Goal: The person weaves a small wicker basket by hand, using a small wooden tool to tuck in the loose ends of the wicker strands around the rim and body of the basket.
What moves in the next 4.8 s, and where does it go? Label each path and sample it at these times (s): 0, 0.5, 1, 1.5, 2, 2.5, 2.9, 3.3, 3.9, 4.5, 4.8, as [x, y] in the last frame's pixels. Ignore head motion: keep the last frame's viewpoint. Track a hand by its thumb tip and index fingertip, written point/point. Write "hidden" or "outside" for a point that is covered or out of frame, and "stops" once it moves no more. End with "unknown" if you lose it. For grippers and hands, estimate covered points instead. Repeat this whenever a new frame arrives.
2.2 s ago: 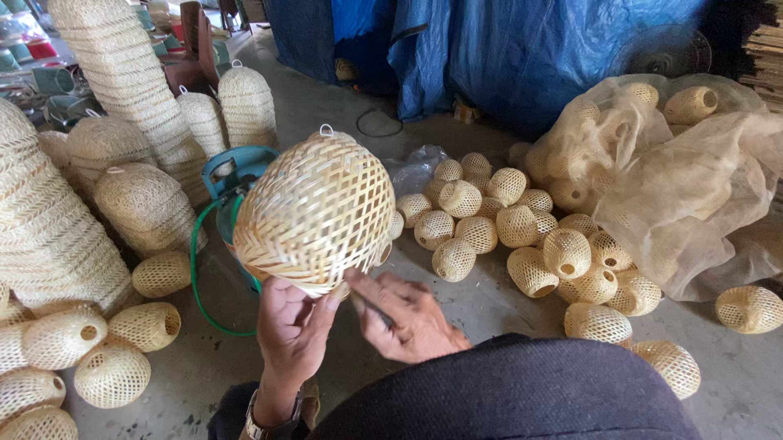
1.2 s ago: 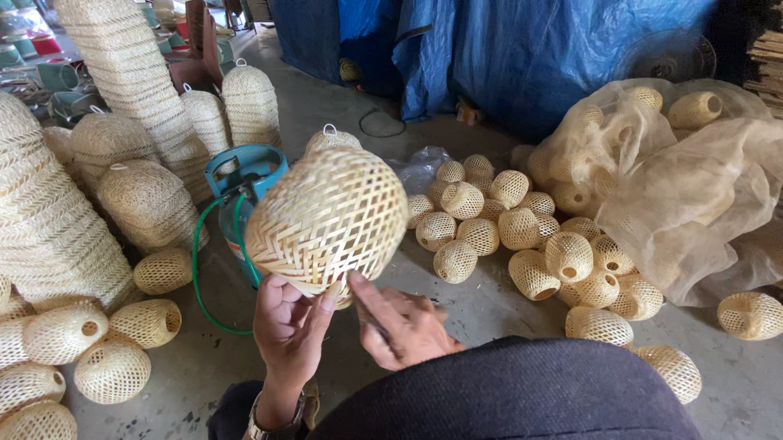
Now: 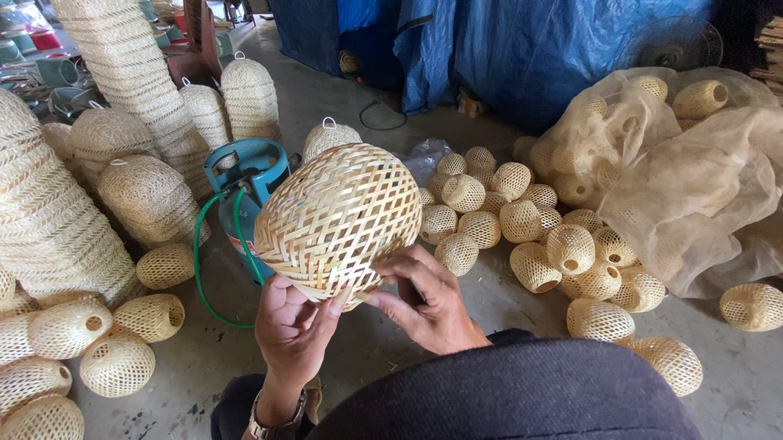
right hand: [371, 302]/[378, 270] [368, 310]/[374, 285] [380, 282]/[374, 265] [375, 294]/[376, 266] [373, 300]/[371, 268] [370, 301]/[369, 272] [368, 302]/[366, 277] [366, 304]/[366, 280] [375, 295]/[374, 267] [363, 300]/[363, 272] [374, 287]/[374, 263]

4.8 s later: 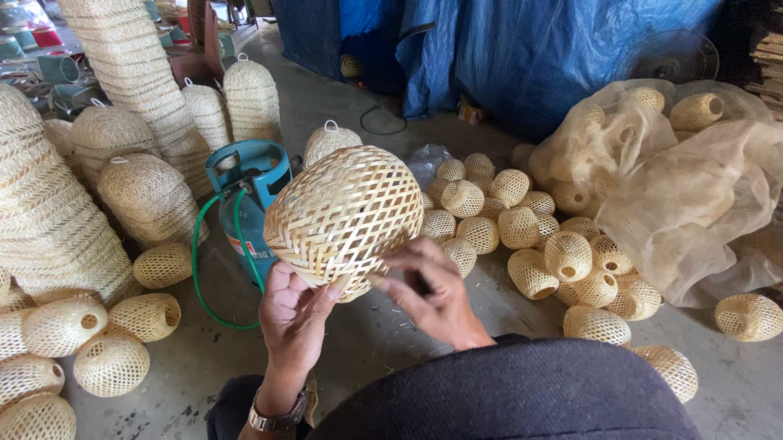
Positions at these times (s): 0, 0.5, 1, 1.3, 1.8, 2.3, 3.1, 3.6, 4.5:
woven wicker basket: [344, 222] [343, 226] [344, 226] [346, 227] [345, 230] [347, 227] [342, 224] [352, 237] [319, 215]
small knife with wooden handle: [417, 282] [411, 278] [417, 276] [417, 277] [412, 283] [421, 269] [414, 273] [448, 280] hidden
left hand: [337, 286]/[315, 251] [341, 294]/[318, 262] [330, 285]/[309, 250] [329, 285]/[307, 249] [326, 287]/[304, 254] [335, 292]/[316, 257] [341, 296]/[322, 265] [305, 282]/[313, 253] [347, 289]/[329, 272]
right hand: [378, 287]/[378, 263] [373, 297]/[373, 260] [384, 291]/[384, 254] [381, 290]/[386, 259] [370, 301]/[377, 268] [380, 286]/[388, 245] [375, 298]/[375, 255] [429, 242]/[440, 223] [403, 288]/[399, 247]

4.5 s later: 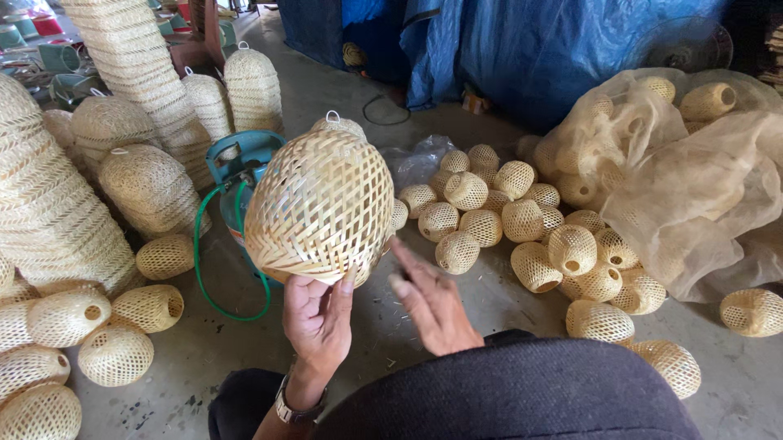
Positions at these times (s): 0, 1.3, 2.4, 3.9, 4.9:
woven wicker basket: [319, 208] [349, 228] [386, 251] [383, 250] [391, 215]
small knife with wooden handle: hidden hidden [480, 305] [465, 279] [465, 262]
left hand: [348, 283]/[329, 265] [309, 271]/[311, 248] [308, 268]/[310, 254] [315, 256]/[330, 246] [368, 267]/[362, 239]
right hand: [404, 283]/[400, 240] [442, 243]/[439, 228] [462, 230]/[454, 211] [446, 221]/[436, 220] [447, 251]/[460, 189]

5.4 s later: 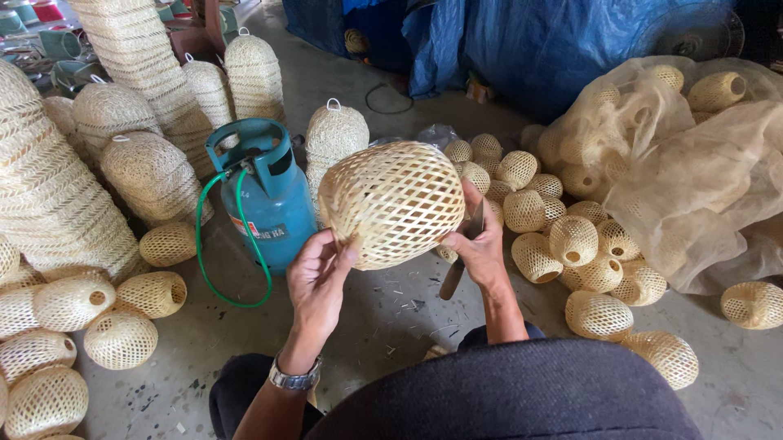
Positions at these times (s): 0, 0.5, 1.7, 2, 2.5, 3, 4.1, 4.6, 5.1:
woven wicker basket: [391, 204] [341, 184] [342, 196] [340, 192] [322, 194] [344, 212] [374, 212] stops
small knife with wooden handle: [464, 251] [383, 274] [387, 272] [388, 271] [381, 269] [441, 306] [461, 256] [457, 261] [451, 262]
left hand: [354, 247]/[350, 230] [351, 254]/[345, 242] [335, 256]/[327, 245] [348, 256]/[342, 247] [352, 261]/[342, 255] [346, 257]/[340, 246] [327, 265]/[319, 236] [353, 275]/[340, 245] [353, 268]/[346, 249]
right hand: [443, 237]/[462, 178] [375, 286]/[395, 229] [432, 246]/[441, 213] [374, 282]/[393, 225] [372, 277]/[375, 238] [458, 242]/[458, 216] [427, 247]/[449, 192] [424, 251]/[443, 187] [419, 256]/[440, 188]

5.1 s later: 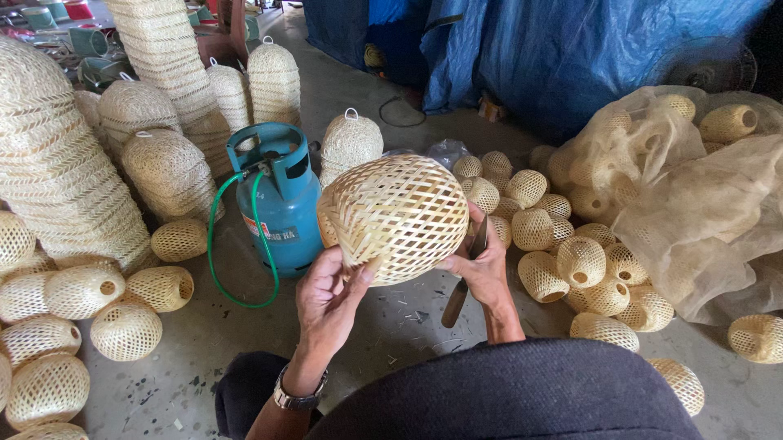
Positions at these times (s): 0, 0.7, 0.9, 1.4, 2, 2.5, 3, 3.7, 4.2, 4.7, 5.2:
woven wicker basket: [393, 219] [392, 219] [392, 221] [398, 219] [399, 221] [400, 219] [405, 221] [360, 203] [365, 206] stops
small knife with wooden handle: [466, 271] [465, 267] [462, 271] [466, 270] [462, 274] [471, 269] [476, 270] [443, 292] [434, 284] [471, 246] [467, 246]
left hand: [370, 271]/[365, 252] [375, 272]/[369, 246] [374, 274]/[371, 254] [365, 261]/[364, 245] [382, 272]/[378, 251] [356, 259]/[357, 247] [351, 272]/[351, 242] [359, 271]/[350, 252] [351, 276]/[339, 249] [355, 270]/[349, 248] [357, 266]/[351, 243]
right hand: [435, 263]/[458, 198] [445, 254]/[454, 197] [438, 267]/[454, 203] [442, 267]/[458, 200] [437, 272]/[455, 208] [434, 273]/[460, 205] [438, 274]/[467, 208] [408, 287]/[405, 270] [398, 265]/[400, 251] [408, 274]/[403, 241] [405, 258]/[407, 239]

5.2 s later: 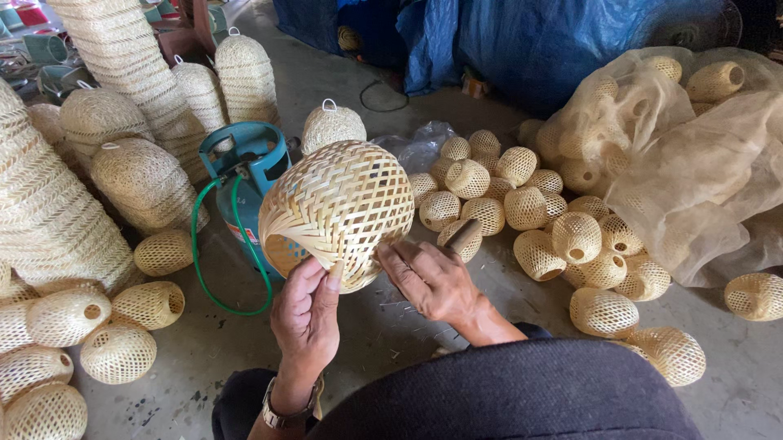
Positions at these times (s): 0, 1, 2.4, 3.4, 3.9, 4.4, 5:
woven wicker basket: [338, 215] [301, 196] [307, 202] [318, 207] [296, 205] stops
small knife with wooden handle: [448, 247] [398, 286] [413, 308] [395, 317] [414, 298] [396, 294] [391, 297]
left hand: [335, 277]/[327, 254] [325, 262]/[318, 257] [327, 278]/[317, 265] [320, 283]/[316, 267] [320, 284]/[316, 268] [324, 297]/[323, 274] [311, 292]/[308, 265]
right hand: [385, 265]/[384, 246] [362, 276]/[361, 258] [378, 293]/[377, 277] [334, 329]/[359, 264] [370, 290]/[371, 281] [358, 275]/[367, 277] [354, 282]/[361, 291]

